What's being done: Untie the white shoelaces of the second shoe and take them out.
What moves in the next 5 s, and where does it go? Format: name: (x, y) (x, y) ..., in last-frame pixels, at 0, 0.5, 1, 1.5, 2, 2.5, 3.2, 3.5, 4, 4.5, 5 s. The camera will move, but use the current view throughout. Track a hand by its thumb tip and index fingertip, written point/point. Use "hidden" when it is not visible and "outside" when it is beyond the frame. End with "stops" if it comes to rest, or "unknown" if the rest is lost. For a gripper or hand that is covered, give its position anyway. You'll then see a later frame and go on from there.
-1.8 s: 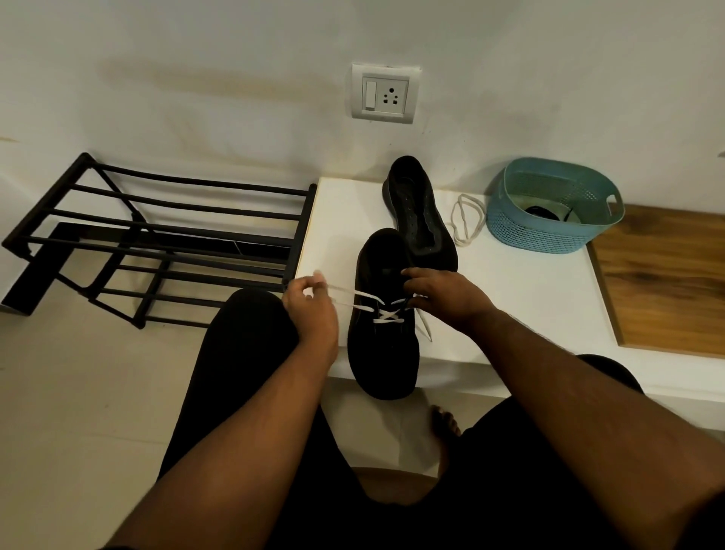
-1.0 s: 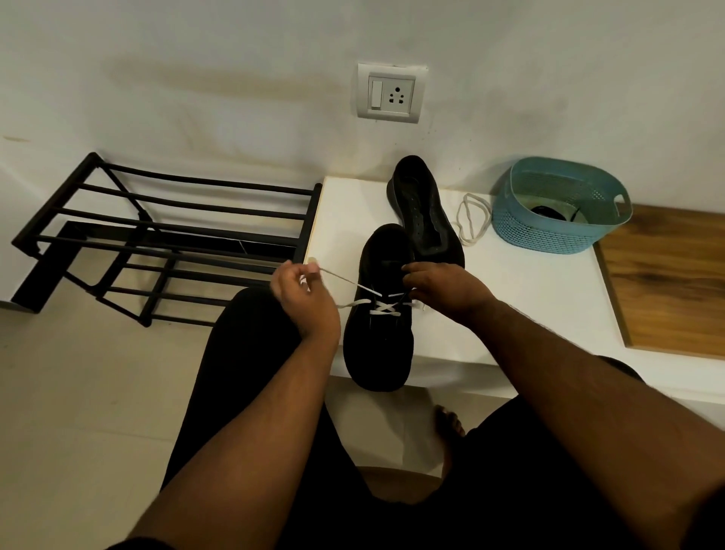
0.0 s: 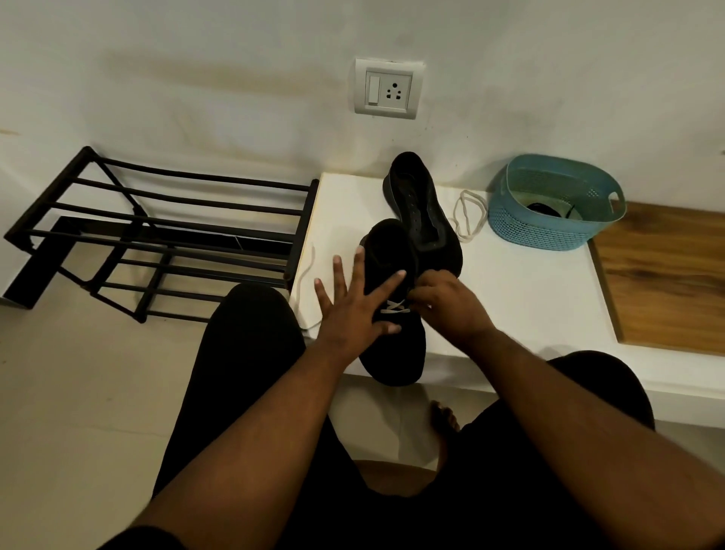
white shoelace: (395, 307) (396, 312) (394, 326) (392, 325) (404, 335) (402, 332) (394, 319) (409, 328) (469, 314) (467, 323) (401, 371)
left hand: (397, 321)/(401, 265) (390, 332)/(404, 277) (370, 319)/(398, 278) (368, 323)/(397, 280) (381, 332)/(398, 281) (384, 330)/(398, 281) (390, 333)/(397, 280) (390, 335)/(397, 280) (382, 334)/(392, 285) (386, 303)/(375, 313) (417, 352)/(409, 362)
right hand: (416, 309)/(411, 305) (401, 311)/(397, 305) (393, 355)/(392, 364) (404, 319)/(404, 328) (419, 298)/(428, 321) (413, 359)/(409, 373) (396, 323)/(400, 316) (419, 341)/(419, 354) (528, 270)/(526, 263) (392, 312)/(389, 274) (387, 328)/(384, 283)

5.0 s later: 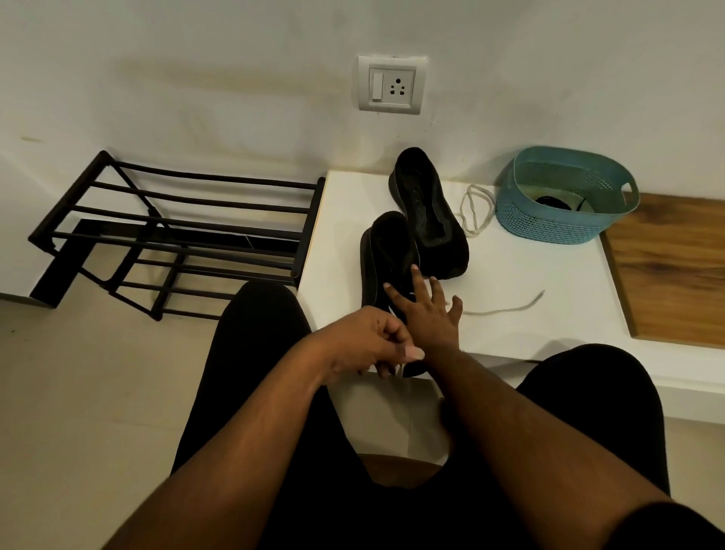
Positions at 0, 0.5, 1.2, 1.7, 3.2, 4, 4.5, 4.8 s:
white shoelace: (403, 365) (391, 339) (385, 338) (385, 339) (389, 301) (481, 207) (504, 154) (484, 184)
left hand: (419, 346)/(412, 357) (396, 308)/(383, 318) (390, 299)/(381, 318) (389, 339)/(382, 346) (395, 300)/(392, 302) (536, 134)/(503, 146) (508, 107)/(518, 108) (489, 158)/(493, 164)
right hand: (393, 323)/(389, 279) (403, 326)/(391, 281) (407, 327)/(391, 283) (395, 332)/(390, 284) (401, 296)/(394, 283) (526, 116)/(495, 70) (529, 95)/(514, 69) (507, 154)/(494, 147)

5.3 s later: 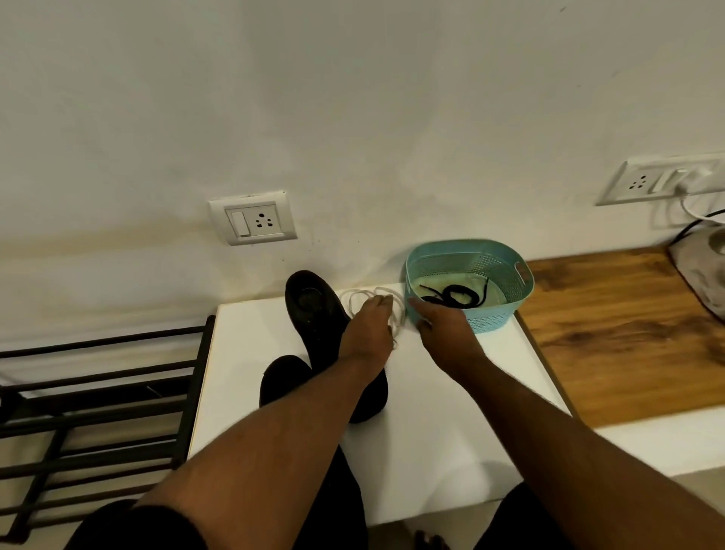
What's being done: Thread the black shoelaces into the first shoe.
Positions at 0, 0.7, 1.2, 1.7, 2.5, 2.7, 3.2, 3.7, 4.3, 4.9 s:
teal plastic basket: (467, 285) (471, 295) (494, 447) (476, 413) (488, 409) stops
black shoelace: (460, 296) (460, 296) (460, 296) (471, 417) (461, 370) (391, 467) outside (345, 505) outside outside
left hand: (395, 324)/(394, 289) (460, 324)/(457, 323) (469, 512)/(474, 512) (473, 452)/(463, 430) (447, 451)/(453, 432) (362, 527)/(397, 531) outside (135, 513)/(158, 508) outside outside
right hand: (428, 320)/(415, 296) (475, 320)/(457, 315) (511, 505)/(481, 493) (501, 419)/(493, 407) (482, 374)/(483, 379) (401, 482)/(397, 492) outside (421, 512)/(429, 521) outside outside

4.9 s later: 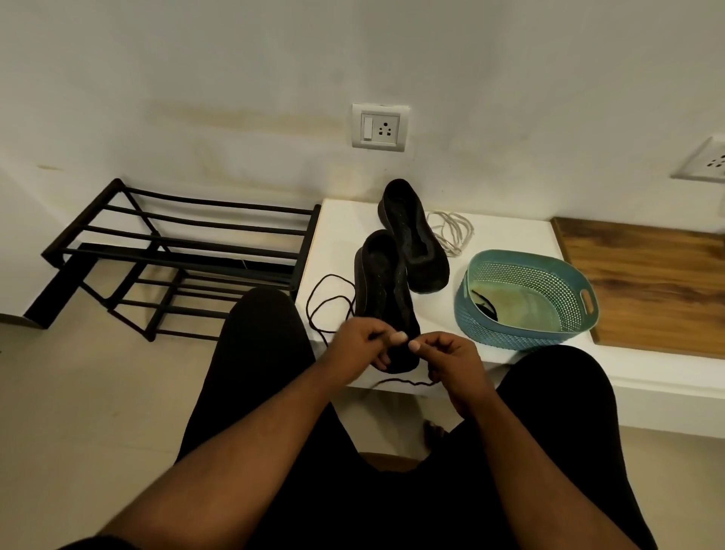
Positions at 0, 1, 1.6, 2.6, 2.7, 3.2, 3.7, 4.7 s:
black shoelace: (391, 346) (353, 314) (340, 305) (336, 306) (336, 306) (335, 305) (348, 276) (352, 278)
left hand: (400, 331)/(403, 335) (374, 319)/(371, 322) (404, 314)/(400, 300) (391, 314)/(401, 301) (394, 308)/(399, 301) (400, 308)/(403, 301) (328, 156)/(331, 144) (368, 179)/(351, 196)
right hand: (411, 344)/(411, 348) (461, 318)/(461, 301) (429, 308)/(423, 300) (412, 313)/(408, 310) (412, 315)/(409, 310) (400, 311)/(406, 288) (411, 325)/(407, 302) (409, 318)/(407, 310)

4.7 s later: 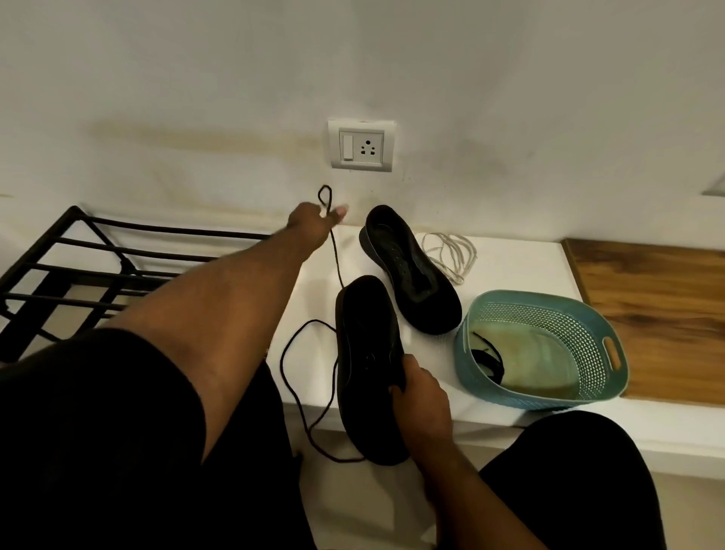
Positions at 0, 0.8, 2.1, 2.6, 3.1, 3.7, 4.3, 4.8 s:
black lace-up shoe: (372, 367) (374, 369) (358, 404) stops
black shoelace: (332, 325) (337, 296) (303, 383) (318, 382) (365, 430) (330, 430) (318, 369) (353, 425)
left hand: (346, 211)/(329, 229) (358, 308)/(344, 310) (358, 419)/(344, 414) (371, 422)/(374, 405) (358, 375)/(364, 375) (329, 421)/(352, 429) (275, 371)/(293, 359) (361, 387)/(358, 396)
right hand: (398, 379)/(396, 366) (392, 377)/(391, 368) (394, 418)/(388, 404) (368, 429)/(362, 398) (369, 456)/(357, 435) (363, 429)/(350, 431) (410, 396)/(400, 406) (406, 402)/(399, 397)

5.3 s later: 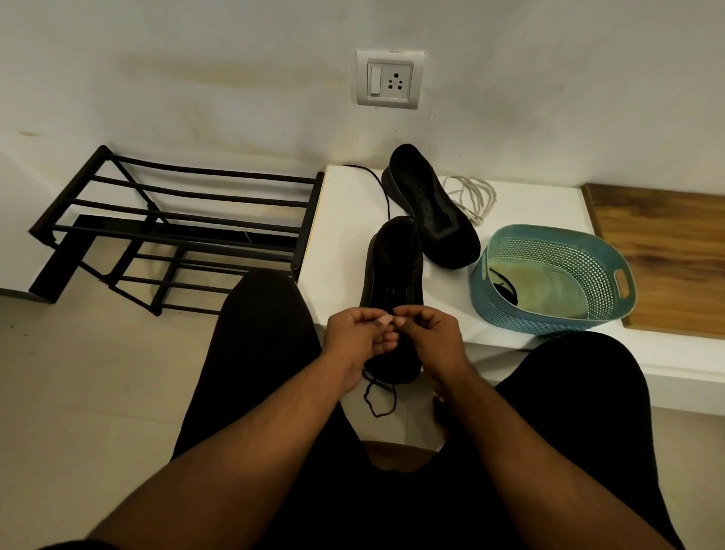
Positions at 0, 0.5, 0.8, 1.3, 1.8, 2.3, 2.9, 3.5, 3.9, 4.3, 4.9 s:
black shoelace: (381, 365) (383, 369) (382, 386) (403, 336) (405, 333) (419, 323) (369, 332) (407, 316) (413, 351) (421, 315) (381, 319)
left hand: (387, 322)/(389, 317) (408, 342)/(399, 346) (395, 296)/(397, 302) (397, 333)/(391, 332) (407, 308)/(420, 315) (398, 303)/(393, 327) (358, 267)/(361, 302) (372, 290)/(368, 297) (411, 337)/(414, 357) (370, 246)/(369, 275) (399, 313)/(399, 301)
right hand: (398, 323)/(392, 314) (414, 327)/(409, 329) (385, 354)/(381, 362) (423, 335)/(417, 337) (374, 356)/(369, 368) (430, 320)/(441, 318) (398, 328)/(399, 280) (409, 308)/(396, 307) (428, 300)/(422, 300) (441, 295)/(437, 288) (395, 302)/(383, 310)

